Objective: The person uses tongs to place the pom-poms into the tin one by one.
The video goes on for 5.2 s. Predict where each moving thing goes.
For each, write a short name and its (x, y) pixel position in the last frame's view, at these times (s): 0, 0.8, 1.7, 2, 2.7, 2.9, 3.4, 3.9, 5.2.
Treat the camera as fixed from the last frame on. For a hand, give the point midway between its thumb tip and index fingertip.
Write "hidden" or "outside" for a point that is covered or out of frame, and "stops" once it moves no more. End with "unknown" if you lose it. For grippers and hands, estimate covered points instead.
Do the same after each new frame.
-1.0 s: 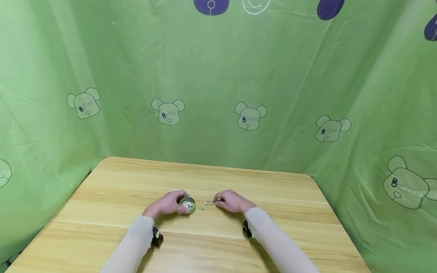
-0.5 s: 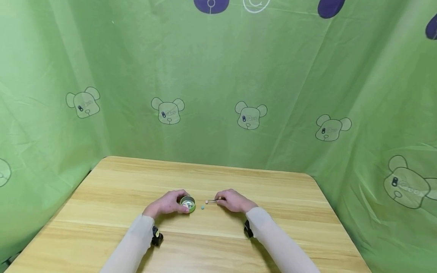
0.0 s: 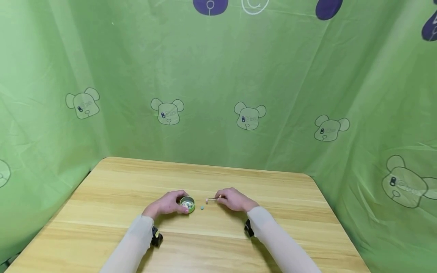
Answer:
small metal tongs: (215, 199) (207, 195) (200, 197) (199, 198) (206, 200) (209, 201) (211, 205) stops
pink pom-pom: (207, 202) (199, 196) (191, 200) hidden hidden hidden hidden hidden hidden
right hand: (226, 198) (219, 195) (211, 197) (211, 197) (219, 199) (221, 200) (223, 204) stops

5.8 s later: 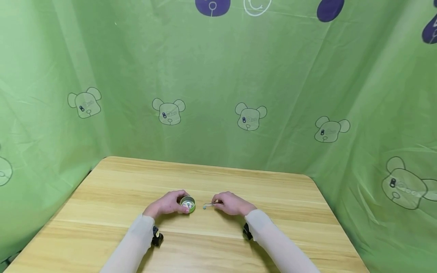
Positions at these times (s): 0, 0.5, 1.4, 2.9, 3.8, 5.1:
small metal tongs: (212, 204) (213, 205) (213, 201) (207, 192) (199, 196) (197, 198)
light blue pom-pom: (205, 208) (205, 207) (206, 204) (198, 193) (191, 198) (190, 204)
right hand: (223, 204) (223, 204) (224, 200) (217, 192) (211, 196) (208, 198)

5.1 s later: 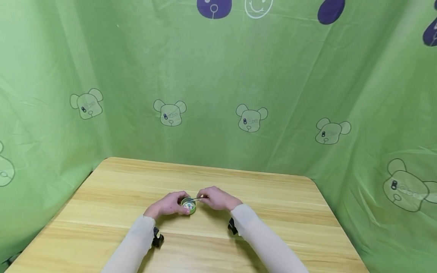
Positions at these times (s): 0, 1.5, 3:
small metal tongs: (198, 199) (223, 202) (226, 204)
right hand: (209, 199) (234, 201) (237, 205)

